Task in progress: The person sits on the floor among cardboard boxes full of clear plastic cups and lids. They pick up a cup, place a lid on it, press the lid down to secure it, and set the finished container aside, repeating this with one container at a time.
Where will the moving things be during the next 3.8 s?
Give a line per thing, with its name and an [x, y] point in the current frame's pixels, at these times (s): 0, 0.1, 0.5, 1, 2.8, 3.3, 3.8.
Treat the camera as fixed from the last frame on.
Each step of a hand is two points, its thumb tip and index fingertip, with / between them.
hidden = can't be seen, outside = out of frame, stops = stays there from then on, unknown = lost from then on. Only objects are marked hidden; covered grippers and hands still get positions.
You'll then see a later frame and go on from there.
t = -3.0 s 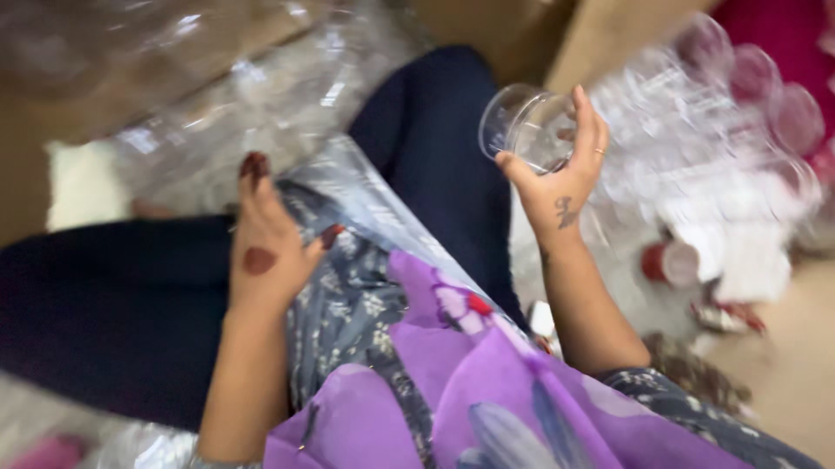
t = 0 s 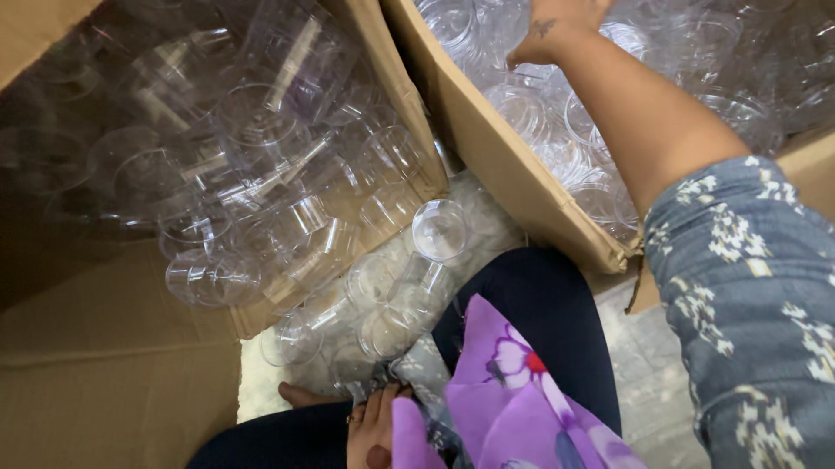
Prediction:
bunch of clear plastic lids: hidden hidden hidden hidden [452, 22] outside [367, 408]
left hand: [407, 420]/[406, 387] [403, 413]/[403, 384] [426, 442]/[409, 387] [428, 449]/[406, 388] [404, 393]/[396, 380] [410, 404]/[398, 383] [437, 466]/[410, 401]

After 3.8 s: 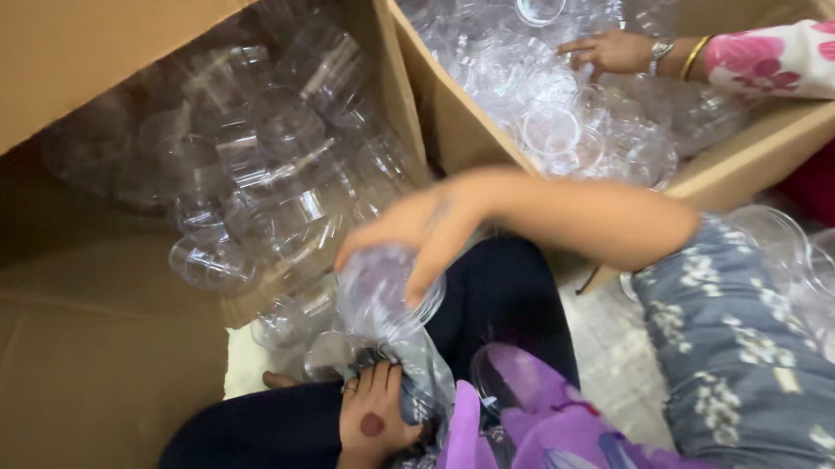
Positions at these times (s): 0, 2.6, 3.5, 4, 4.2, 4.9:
bunch of clear plastic lids: hidden [496, 6] [378, 314] [351, 348] stops
right hand: [420, 307]/[336, 268] [484, 38]/outside [408, 302]/[376, 242] [438, 194]/[438, 186] [440, 195]/[440, 186] [466, 202]/[468, 195]

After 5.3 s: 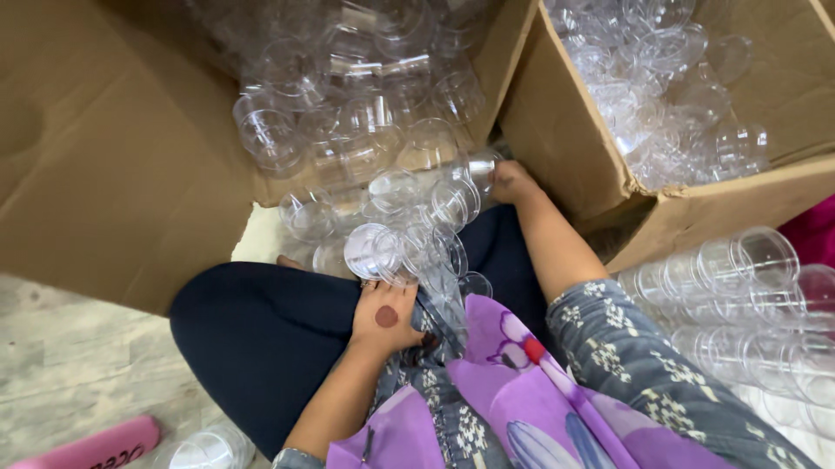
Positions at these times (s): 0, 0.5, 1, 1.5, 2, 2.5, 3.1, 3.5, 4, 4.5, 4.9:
clear plastic cup: hidden hidden hidden hidden [499, 173] [504, 241] [418, 311] [423, 310] [420, 335] [627, 285] [601, 347]
clear round plastic lid: hidden hidden hidden hidden hidden [528, 224] [458, 311] [451, 322] [442, 340] [661, 304] [616, 351]
left hand: [426, 339]/[411, 274] [432, 328]/[412, 282] [432, 331]/[413, 282] [416, 309]/[408, 295] [407, 281]/[400, 277] [407, 284]/[398, 252] [415, 340]/[412, 238] [433, 325]/[413, 256] [443, 374]/[410, 292] [342, 277]/[317, 237] [300, 244]/[277, 200]
right hand: [480, 191]/[483, 184] [503, 176]/[515, 166] [492, 182]/[498, 173] [493, 188]/[503, 178] [486, 181]/[498, 171] [480, 241]/[499, 248] [470, 291]/[461, 258] [442, 351]/[454, 260] [436, 380]/[439, 282] [583, 317]/[661, 270] [576, 352]/[636, 332]

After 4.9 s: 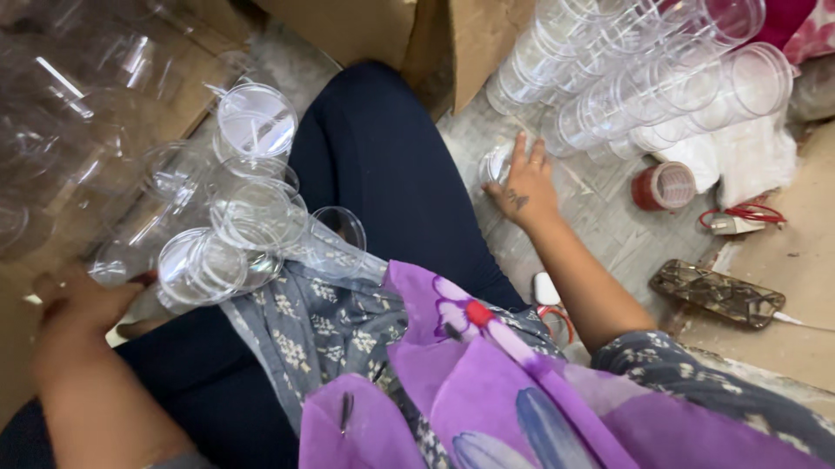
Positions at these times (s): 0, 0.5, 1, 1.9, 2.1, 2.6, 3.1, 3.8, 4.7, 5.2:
clear plastic cup: [502, 169] [525, 136] [521, 143] stops
clear round plastic lid: [514, 165] [536, 129] [532, 139] stops
clear plastic cup: [120, 261] [87, 256] [119, 300] [290, 261] [294, 264] [306, 260] [295, 272] [301, 270] [310, 279] [338, 272]
clear round plastic lid: [337, 232] [337, 232] [331, 250] [320, 252] [321, 255] [331, 245] [320, 269] [323, 257] [330, 268] [345, 269]
left hand: [148, 280]/[78, 255] [130, 262]/[65, 289] [50, 348]/[76, 269] [330, 292]/[277, 223] [338, 291]/[279, 222] [353, 298]/[267, 217] [322, 293]/[276, 215] [334, 295]/[275, 221] [355, 310]/[285, 240] [374, 292]/[308, 223]
right hand: [487, 187]/[527, 132] [504, 152]/[532, 112] [348, 278]/[326, 235] [344, 304]/[287, 202] [345, 305]/[285, 212] [351, 283]/[308, 195] [354, 312]/[288, 236] [352, 306]/[286, 219] [366, 306]/[294, 234] [371, 310]/[295, 250]

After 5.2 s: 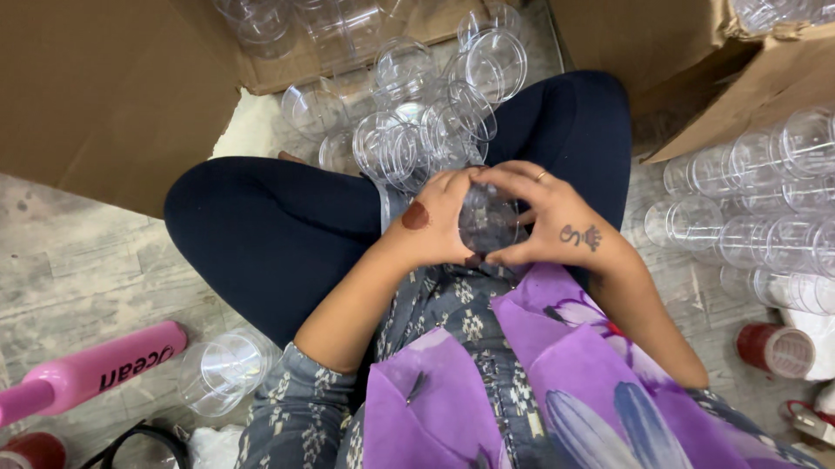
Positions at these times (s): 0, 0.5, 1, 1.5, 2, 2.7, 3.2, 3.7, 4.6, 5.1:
clear plastic cup: [483, 219] [477, 195] [480, 200] [484, 199] [483, 198] [481, 223] [491, 217] [490, 212] [475, 214] [526, 241]
clear round plastic lid: [496, 219] [496, 195] [496, 199] [500, 199] [498, 197] [498, 221] [507, 214] [509, 208] [492, 209] [544, 241]
left hand: [488, 256]/[481, 168] [484, 229]/[474, 154] [488, 234]/[476, 154] [497, 239]/[481, 154] [497, 236]/[479, 153] [488, 256]/[474, 167] [503, 259]/[488, 167] [499, 252]/[487, 168] [496, 250]/[470, 171] [532, 268]/[518, 201]
right hand: [496, 264]/[476, 177] [483, 242]/[489, 150] [484, 246]/[489, 149] [487, 252]/[495, 151] [487, 250]/[492, 150] [484, 259]/[471, 175] [499, 260]/[495, 167] [499, 252]/[500, 161] [491, 237]/[491, 162] [527, 280]/[532, 189]

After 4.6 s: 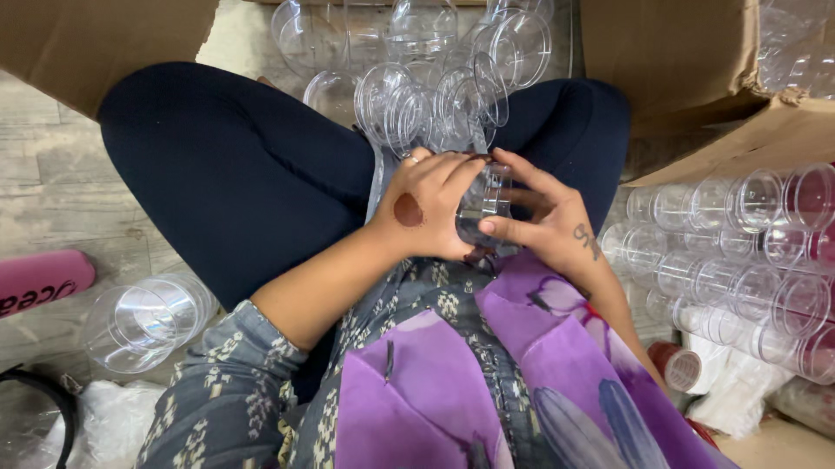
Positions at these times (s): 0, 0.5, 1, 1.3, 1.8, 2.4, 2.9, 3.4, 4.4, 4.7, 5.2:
clear plastic cup: [478, 205] [522, 243] [667, 254] [639, 246] [656, 258] stops
clear round plastic lid: [500, 203] [545, 247] [688, 258] [656, 249] [671, 262] stops
clear plastic cup: [309, 36] [309, 36] [309, 36] [307, 36] [304, 36] [296, 30] [429, 164] [488, 206] [495, 210] [506, 204] [512, 227]
clear round plastic lid: hidden hidden hidden hidden hidden [451, 129] [537, 165] [540, 220] [538, 219] [568, 209] [544, 236]
left hand: [486, 244]/[481, 158] [520, 270]/[525, 201] [492, 356]/[509, 341] [498, 341]/[516, 320] [305, 67]/outside [320, 64]/outside [437, 210]/[445, 104] [505, 253]/[510, 136] [500, 252]/[513, 155] [512, 249]/[515, 162] [510, 257]/[526, 178]
right hand: [486, 231]/[500, 153] [514, 282]/[538, 191] [636, 253]/[701, 238] [623, 245]/[676, 243] [499, 163]/[563, 94] [440, 154]/[455, 83] [501, 204]/[544, 111] [528, 262]/[540, 163] [506, 253]/[537, 178] [527, 255]/[578, 164] [515, 276]/[531, 186]

